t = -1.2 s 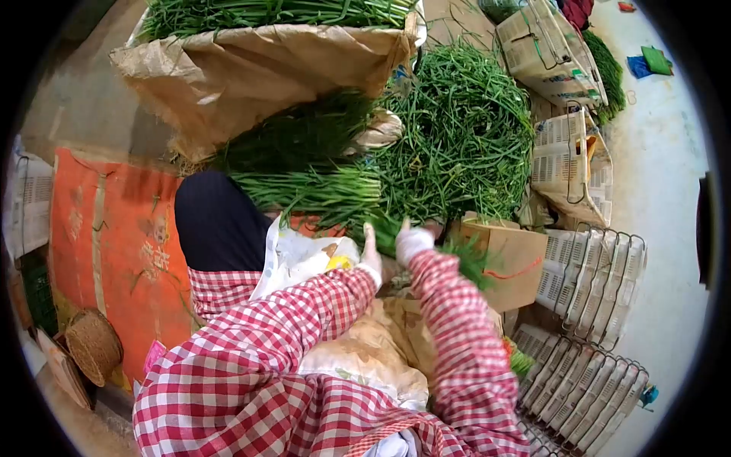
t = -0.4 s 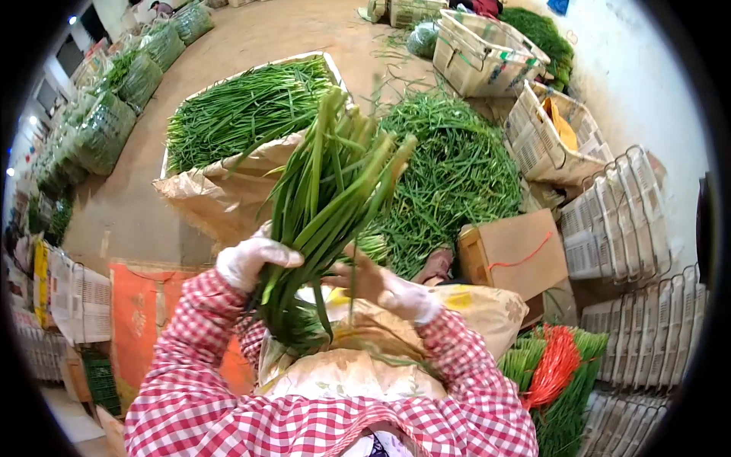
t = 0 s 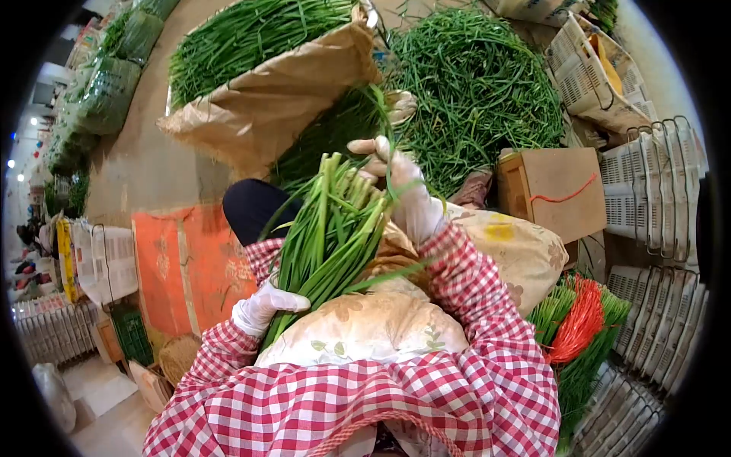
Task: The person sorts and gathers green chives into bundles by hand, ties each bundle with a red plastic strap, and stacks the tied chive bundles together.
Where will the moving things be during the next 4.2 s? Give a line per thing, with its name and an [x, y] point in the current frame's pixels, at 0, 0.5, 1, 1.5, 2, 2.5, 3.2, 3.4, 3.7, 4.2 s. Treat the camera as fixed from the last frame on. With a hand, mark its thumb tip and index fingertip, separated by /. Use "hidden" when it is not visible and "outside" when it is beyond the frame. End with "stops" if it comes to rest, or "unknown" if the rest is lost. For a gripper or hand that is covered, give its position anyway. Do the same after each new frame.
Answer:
bunch of green chives: [326, 238] [307, 222] [333, 225] [329, 222] [315, 219] [322, 218] [296, 222] [326, 186] [352, 204] [335, 208]
single chive leaf: hidden hidden [316, 179] [433, 75] hidden hidden hidden hidden hidden hidden
left hand: [302, 310]/[316, 266] [302, 286]/[303, 243] [328, 283]/[331, 245] [300, 259]/[316, 244] [273, 250]/[304, 228] [283, 251]/[310, 229] [246, 247]/[303, 231] [324, 245]/[313, 207] [308, 232]/[310, 193] [292, 256]/[323, 233]
right hand: [385, 137]/[357, 151] [338, 179]/[351, 164] [357, 186]/[355, 182] [461, 97]/[462, 97] [349, 226]/[355, 188] [368, 195]/[369, 176] [446, 131]/[453, 122] [373, 163]/[340, 183] [365, 167]/[331, 162] [456, 109]/[419, 112]

